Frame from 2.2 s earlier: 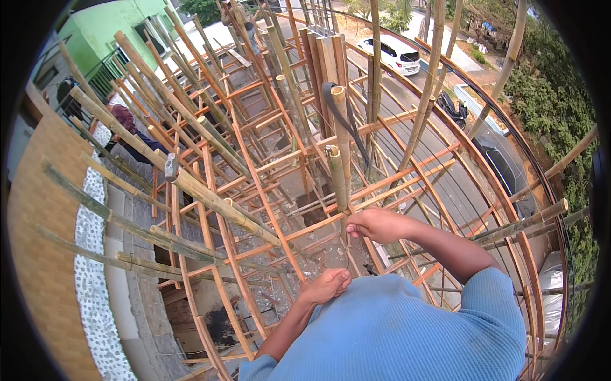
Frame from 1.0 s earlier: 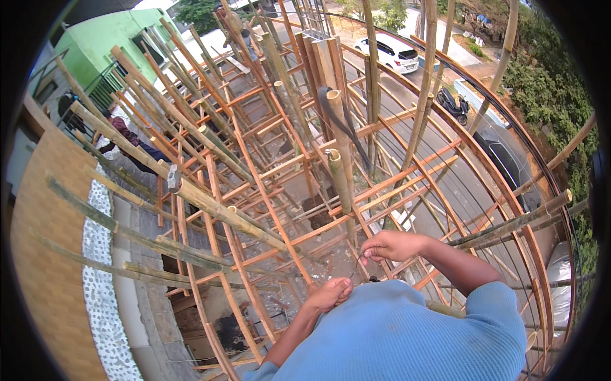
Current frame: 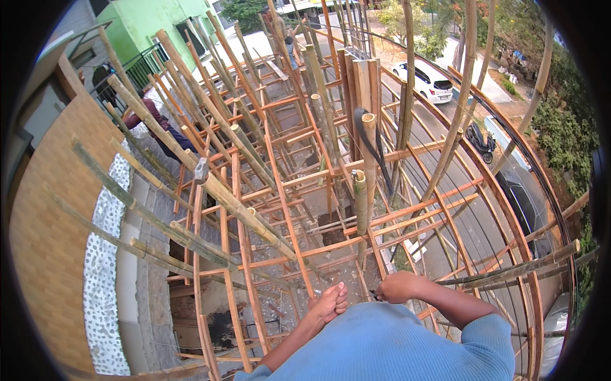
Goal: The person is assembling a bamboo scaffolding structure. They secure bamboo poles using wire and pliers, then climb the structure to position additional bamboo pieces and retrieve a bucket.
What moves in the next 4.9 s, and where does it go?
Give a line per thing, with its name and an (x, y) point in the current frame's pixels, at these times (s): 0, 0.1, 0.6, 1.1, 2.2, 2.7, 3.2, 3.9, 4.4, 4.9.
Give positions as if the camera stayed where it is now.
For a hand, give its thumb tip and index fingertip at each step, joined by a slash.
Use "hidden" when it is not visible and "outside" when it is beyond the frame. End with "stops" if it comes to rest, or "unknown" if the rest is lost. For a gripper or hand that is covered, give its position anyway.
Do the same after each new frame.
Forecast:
thin dark tie wire: (359, 292) (361, 293) (365, 272) (357, 283) (308, 283) (322, 278) (348, 268) (334, 275) (320, 260) (337, 265)
left hand: (340, 282)/(340, 295) (343, 280)/(342, 293) (346, 285)/(342, 298) (337, 286)/(328, 287) (305, 287)/(310, 291) (316, 279)/(318, 289) (346, 275)/(346, 282) (330, 284)/(335, 281) (316, 265)/(319, 265) (336, 274)/(340, 275)
right hand: (384, 297)/(387, 296) (379, 302)/(384, 301) (380, 258)/(382, 262) (373, 284)/(382, 295) (308, 283)/(312, 287) (329, 274)/(327, 275) (351, 261)/(349, 262) (335, 270)/(341, 271) (324, 254)/(323, 254) (342, 260)/(345, 260)

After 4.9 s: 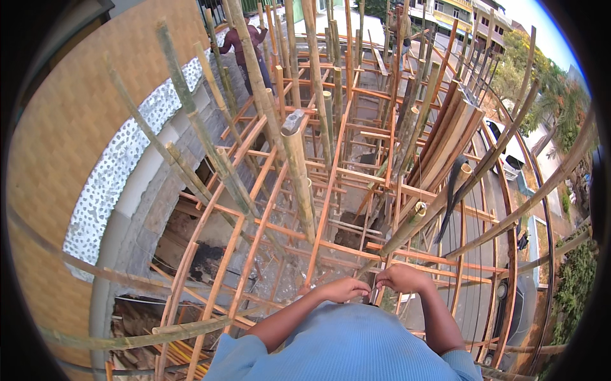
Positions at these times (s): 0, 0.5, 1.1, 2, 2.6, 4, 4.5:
thin dark tie wire: (372, 286) (369, 278) (363, 282) (361, 271) (365, 273) (363, 272) (360, 272)
left hand: (367, 294)/(368, 296) (365, 284)/(367, 282) (354, 288)/(356, 284) (355, 273)/(358, 273) (358, 275)/(361, 275) (362, 276)/(363, 275) (356, 275)/(359, 275)
right hand: (380, 284)/(381, 285) (375, 276)/(373, 277) (368, 283)/(367, 283) (370, 275)/(370, 272) (368, 269)/(367, 272) (366, 268)/(365, 272) (363, 269)/(361, 268)

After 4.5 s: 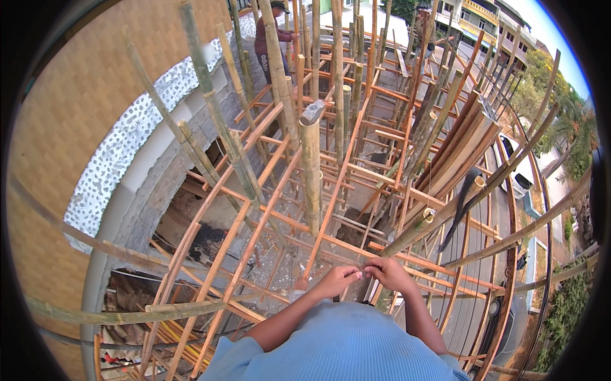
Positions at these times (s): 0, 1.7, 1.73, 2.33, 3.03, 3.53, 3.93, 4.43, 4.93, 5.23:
thin dark tie wire: (364, 272) (341, 231) (342, 231) (368, 243) (374, 314) (334, 257) (311, 248) (293, 244) (307, 238) (327, 260)
left hand: (360, 275)/(362, 275) (280, 203)/(290, 222) (283, 205)/(293, 224) (333, 176)/(327, 186) (379, 310)/(363, 305) (334, 258)/(325, 260) (312, 247)/(304, 250) (295, 244)/(288, 244) (308, 241)/(302, 240) (328, 261)/(322, 259)
right hand: (368, 269)/(366, 268) (418, 258)/(400, 248) (417, 258)/(399, 249) (397, 293)/(390, 295) (375, 327)/(373, 330) unknown

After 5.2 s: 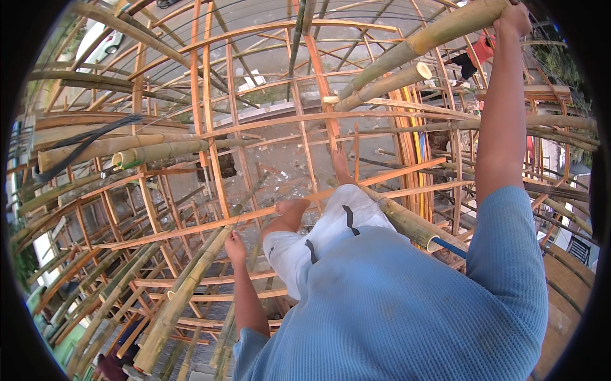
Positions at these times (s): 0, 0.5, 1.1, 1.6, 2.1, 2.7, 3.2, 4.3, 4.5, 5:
thin dark tie wire: (234, 231) (259, 219) (269, 191) (275, 192) (274, 193) (298, 131) (404, 37) (384, 69) (379, 68) (379, 72)
left hand: (234, 231)/(237, 236) (260, 218)/(261, 222) (272, 193)/(271, 201) (277, 189)/(276, 199) (276, 191)/(275, 201) (301, 130)/(298, 143) (365, 43)/(363, 46) (377, 60)/(376, 61) (376, 59)/(374, 61) (378, 75)/(383, 86)

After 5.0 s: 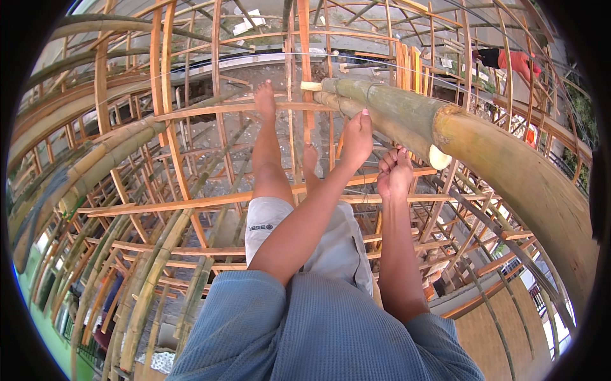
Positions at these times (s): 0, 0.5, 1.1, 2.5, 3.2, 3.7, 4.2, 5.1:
thin dark tie wire: (369, 99) (369, 107) (368, 109) (377, 113) (377, 114) (380, 115) stops
left hand: (364, 110)/(368, 125) (367, 117)/(370, 137) (369, 124)/(365, 139) (370, 132)/(362, 134) (375, 162)/(374, 177) (369, 163)/(370, 172) (361, 149)/(362, 153) (356, 141)/(352, 148)
right hand: (402, 147)/(397, 147) (386, 139)/(381, 137) (368, 140)/(360, 136) (394, 144)/(387, 148) (380, 131)/(364, 136) (381, 142)/(373, 131) (393, 132)/(380, 131) (392, 143)/(384, 149)

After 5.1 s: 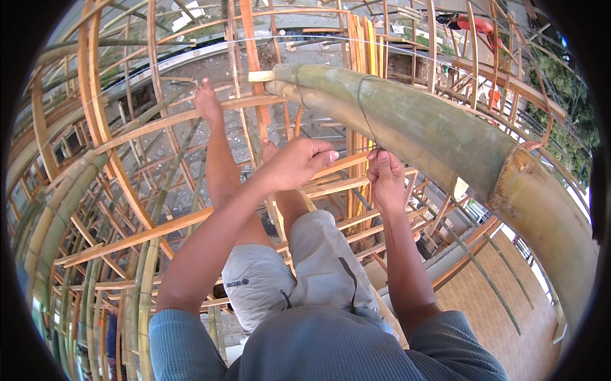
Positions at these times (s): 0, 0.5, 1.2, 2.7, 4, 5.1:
thin dark tie wire: (366, 119) (361, 119) (355, 113) (364, 117) hidden hidden
left hand: (337, 157)/(331, 164) (353, 180)/(354, 185) (330, 136)/(329, 134) (344, 186)/(343, 185) (226, 292)/(224, 286) (228, 352)/(220, 340)
right hand: (383, 151)/(372, 158) (372, 156)/(359, 144) (358, 142)/(348, 134) (370, 150)/(363, 146) (555, 232)/(556, 203) unknown

